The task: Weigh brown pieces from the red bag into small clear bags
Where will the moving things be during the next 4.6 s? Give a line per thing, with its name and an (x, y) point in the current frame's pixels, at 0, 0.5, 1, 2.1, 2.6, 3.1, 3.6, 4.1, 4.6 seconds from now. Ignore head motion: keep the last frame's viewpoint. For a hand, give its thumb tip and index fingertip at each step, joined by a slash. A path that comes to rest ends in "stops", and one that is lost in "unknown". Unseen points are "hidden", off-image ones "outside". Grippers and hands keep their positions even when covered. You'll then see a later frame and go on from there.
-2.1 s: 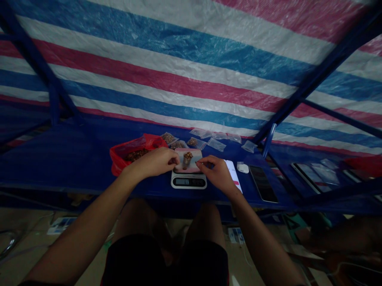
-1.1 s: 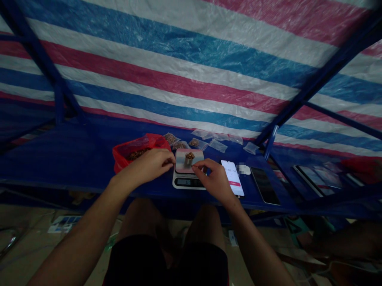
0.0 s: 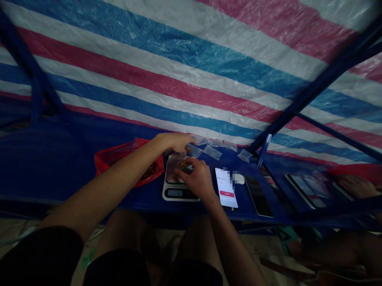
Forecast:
small clear measuring cup: (182, 167) (192, 167) (195, 165) (186, 170) (182, 168) (179, 163) (186, 161) (178, 171) (178, 173)
small clear zip bag: (195, 151) (197, 152) (198, 152) (169, 172) (168, 171) (166, 167) (157, 169) (157, 180) (149, 185)
left hand: (184, 155)/(196, 148) (193, 151)/(206, 149) (193, 156)/(204, 151) (172, 180)/(172, 166) (174, 180)/(175, 166) (174, 175)/(174, 159) (165, 176)/(164, 160) (165, 184)/(163, 167) (157, 186)/(156, 165)
right hand: (177, 170)/(182, 164) (187, 169)/(189, 165) (190, 168)/(193, 164) (184, 176)/(183, 164) (182, 174)/(176, 163) (179, 166)/(168, 159) (187, 167)/(181, 153) (175, 172)/(171, 162) (159, 181)/(159, 182)

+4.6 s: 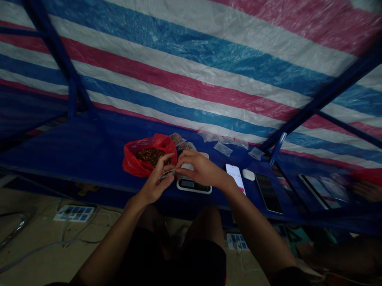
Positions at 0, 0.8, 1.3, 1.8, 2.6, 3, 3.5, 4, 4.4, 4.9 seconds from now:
red plastic bag of brown pieces: (149, 155) (149, 155) (149, 155) (149, 155) (149, 155) (149, 155) (149, 155) (152, 157) (154, 146) (149, 150)
small clear zip bag: (169, 172) (171, 169) (170, 170) (170, 172) (170, 172) (170, 173) (172, 170) (188, 143) (191, 143) (195, 143)
left hand: (175, 175)/(173, 157) (171, 165)/(170, 166) (168, 165)/(168, 167) (170, 166)/(170, 168) (167, 165)/(169, 166) (171, 167)/(171, 169) (164, 168)/(167, 166) (137, 154)/(121, 146) (133, 147)/(135, 128) (140, 145)/(143, 138)
right hand: (177, 170)/(176, 171) (179, 168)/(179, 169) (177, 167)/(178, 169) (175, 169)/(175, 171) (176, 169)/(176, 172) (173, 168)/(173, 172) (179, 163)/(180, 165) (182, 145)/(185, 135) (179, 138)/(176, 126) (167, 149)/(156, 149)

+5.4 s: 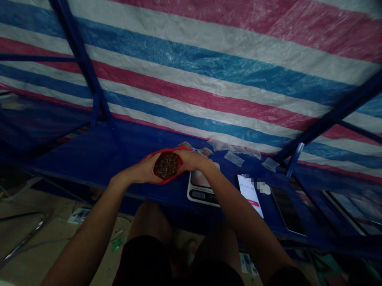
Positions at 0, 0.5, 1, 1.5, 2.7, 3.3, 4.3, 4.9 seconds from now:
left hand: (167, 181)/(172, 153) (162, 169)/(167, 162) (165, 161)/(167, 162) (165, 160)/(169, 163) (181, 166)/(185, 168) (190, 167)/(192, 171) (205, 161)/(206, 164) (168, 163)/(171, 164)

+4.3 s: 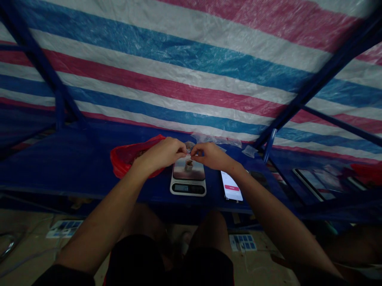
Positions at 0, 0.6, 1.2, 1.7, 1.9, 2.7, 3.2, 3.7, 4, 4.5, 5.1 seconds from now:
left hand: (184, 154)/(186, 157) (148, 161)/(153, 161) (182, 156)/(187, 158) (187, 161)/(196, 165) (188, 162)/(196, 165) (190, 161)/(196, 164) (190, 158)/(197, 161) (179, 153)/(183, 154) (148, 166)/(154, 162) (152, 157)/(156, 159) (189, 158)/(193, 162)
right hand: (194, 157)/(190, 158) (194, 155)/(192, 158) (198, 154)/(196, 157) (196, 172)/(197, 172) (197, 175)/(196, 177) (197, 162)/(196, 163) (196, 162)/(193, 163) (201, 161)/(198, 165) (201, 162)/(199, 166) (201, 160)/(199, 164) (199, 160)/(196, 163)

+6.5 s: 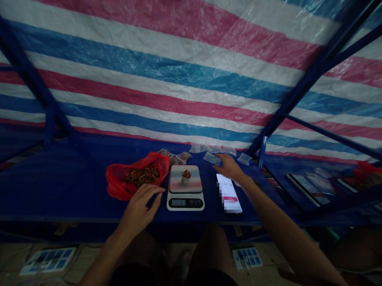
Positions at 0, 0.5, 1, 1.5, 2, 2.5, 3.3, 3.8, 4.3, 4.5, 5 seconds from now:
small clear zip bag: (212, 158) (206, 158) (177, 170) (165, 174) (171, 177) (175, 176) (172, 175) (173, 172) (174, 174) (177, 169) (206, 152)
left hand: (161, 195)/(167, 192) (160, 189)/(165, 186) (176, 187)/(165, 156) (172, 178)/(172, 161) (176, 185)/(174, 170) (181, 183)/(182, 168) (184, 182)/(180, 166) (178, 177)/(176, 165) (180, 181)/(177, 166) (184, 179)/(181, 163) (149, 177)/(152, 173)
right hand: (214, 166)/(214, 156) (201, 161)/(205, 155) (175, 174)/(175, 160) (186, 171)/(186, 161) (184, 182)/(185, 175) (186, 182)/(182, 174) (182, 180)/(178, 172) (190, 176)/(183, 164) (187, 171)/(184, 166) (182, 171)/(180, 171) (207, 148)/(206, 149)

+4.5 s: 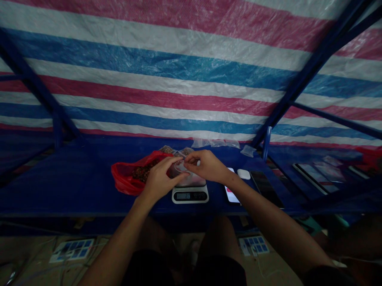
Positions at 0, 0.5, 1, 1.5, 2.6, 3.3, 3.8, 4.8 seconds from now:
small clear zip bag: (180, 164) (208, 146) (201, 156) stops
left hand: (187, 174)/(183, 159) (153, 174)/(157, 170) (154, 178)/(159, 172) (155, 171)/(158, 172) (190, 169)/(195, 172) (193, 170)/(199, 172) (194, 168)/(201, 168) unknown
right hand: (184, 166)/(183, 166) (209, 142)/(208, 144) (203, 157)/(202, 159) (211, 163)/(209, 166) (213, 179)/(213, 173) (212, 179)/(212, 174) (211, 181)/(209, 176) (198, 170)/(195, 170)

